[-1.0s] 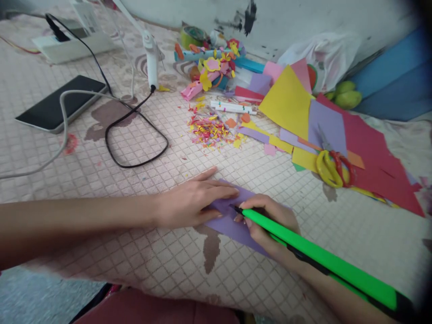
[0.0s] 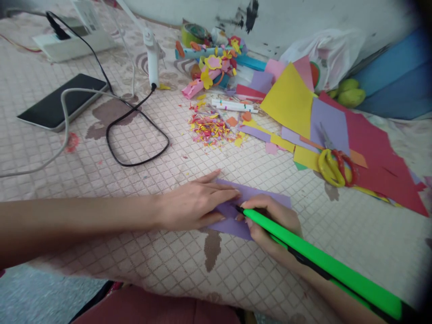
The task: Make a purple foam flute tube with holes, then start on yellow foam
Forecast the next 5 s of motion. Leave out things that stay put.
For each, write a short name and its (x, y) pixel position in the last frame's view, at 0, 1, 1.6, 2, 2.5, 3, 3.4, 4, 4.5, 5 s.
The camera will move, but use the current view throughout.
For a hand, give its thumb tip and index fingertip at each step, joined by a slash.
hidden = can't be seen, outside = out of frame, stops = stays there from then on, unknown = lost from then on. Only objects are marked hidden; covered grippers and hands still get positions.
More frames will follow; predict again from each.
purple foam sheet with holes: (243, 203) (245, 203) (246, 201) (245, 200) (244, 201) (249, 208) (252, 207) (257, 207) (255, 207) (251, 210)
green and black utility knife: (317, 260) (320, 260) (321, 259) (325, 253) (333, 244) (332, 217) (343, 206) (362, 201) (360, 200) (353, 199)
left hand: (226, 219)/(244, 199) (228, 219)/(242, 198) (225, 217)/(244, 199) (224, 217)/(241, 196) (225, 218)/(244, 195) (230, 209)/(232, 208) (231, 164)/(231, 167) (233, 230)/(247, 194) (225, 238)/(246, 193) (215, 235)/(240, 185)
right hand: (249, 218)/(244, 210) (250, 219)/(245, 210) (249, 219)/(244, 210) (251, 216)/(248, 208) (258, 211)/(256, 205) (270, 196)/(269, 190) (286, 191)/(286, 184) (305, 180)/(308, 175) (301, 179)/(305, 174) (298, 179)/(300, 175)

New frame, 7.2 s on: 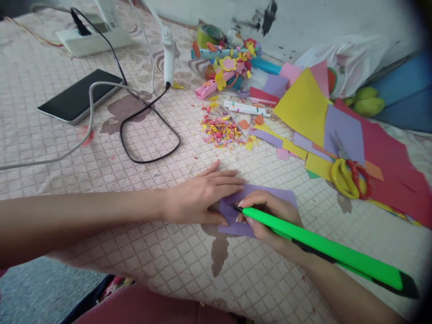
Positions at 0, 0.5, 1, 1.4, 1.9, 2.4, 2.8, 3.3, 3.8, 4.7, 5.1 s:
green and black utility knife: (323, 248) (322, 248) (325, 244) (321, 244) (327, 239) (323, 246) (322, 246) (320, 245) (321, 245) (321, 248) (322, 249)
left hand: (229, 222)/(250, 193) (230, 223)/(251, 193) (229, 223)/(250, 194) (229, 223)/(251, 195) (228, 222)/(251, 195) (227, 223)/(251, 196) (228, 223)/(251, 196) (225, 221)/(248, 203) (224, 221)/(249, 203) (225, 220)/(251, 198) (231, 222)/(253, 198)

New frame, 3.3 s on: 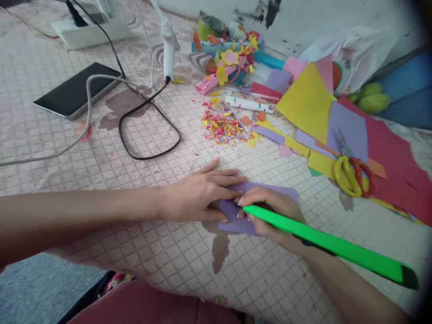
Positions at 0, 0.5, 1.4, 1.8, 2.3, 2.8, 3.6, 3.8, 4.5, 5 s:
purple foam sheet with holes: (251, 200) (251, 200) (254, 199) (256, 198) (256, 197) (256, 197) (256, 193) stops
green and black utility knife: (324, 243) (325, 243) (325, 246) (325, 247) (324, 247) (323, 250) (325, 260) (324, 259) (323, 261) (324, 268)
left hand: (226, 219)/(249, 200) (225, 219)/(250, 200) (226, 217)/(253, 195) (232, 219)/(254, 196) (229, 219)/(250, 194) (230, 219)/(250, 193) (233, 219)/(249, 198) (231, 218)/(249, 198) (230, 216)/(247, 192) (232, 217)/(245, 192)

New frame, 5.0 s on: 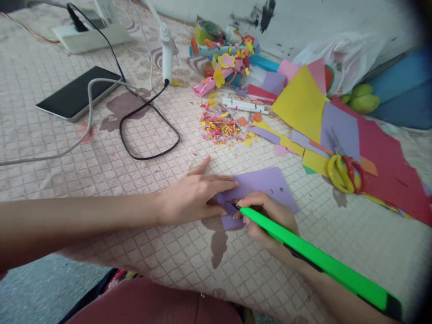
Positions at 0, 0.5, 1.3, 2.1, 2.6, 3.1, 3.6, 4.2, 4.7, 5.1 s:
green and black utility knife: (315, 258) (315, 258) (317, 261) (316, 266) (316, 266) (322, 253) (318, 255) (317, 257) (317, 265) (317, 261)
left hand: (229, 214)/(242, 190) (230, 214)/(243, 190) (230, 215)/(243, 198) (229, 215)/(241, 199) (229, 216)/(242, 198) (227, 214)/(242, 198) (229, 214)/(241, 198) (228, 214)/(241, 197) (229, 216)/(241, 197) (227, 211)/(245, 198)

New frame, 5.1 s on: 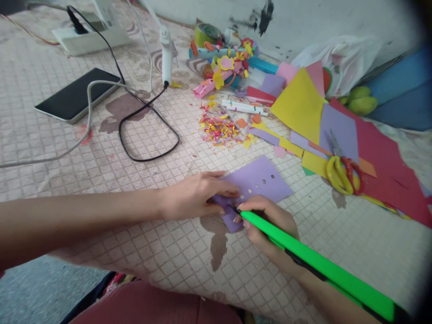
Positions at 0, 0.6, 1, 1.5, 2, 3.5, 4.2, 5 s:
purple foam sheet with holes: (251, 189) (250, 189) (247, 185) (246, 186) (243, 183) (237, 180) (233, 179) (225, 178)
green and black utility knife: (317, 264) (318, 268) (317, 272) (318, 269) (318, 275) (317, 277) (314, 279) (321, 272)

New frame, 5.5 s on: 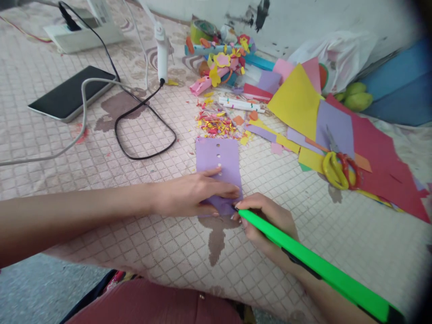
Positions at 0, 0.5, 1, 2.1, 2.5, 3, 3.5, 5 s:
purple foam sheet with holes: (219, 176) (215, 176) (214, 177) (208, 178) (206, 179) (201, 182) (200, 182) (194, 186)
left hand: (219, 213)/(248, 199) (221, 214)/(239, 200) (218, 211)/(246, 200) (218, 211)/(243, 200) (218, 210)/(238, 196) (220, 212)/(238, 197) stops

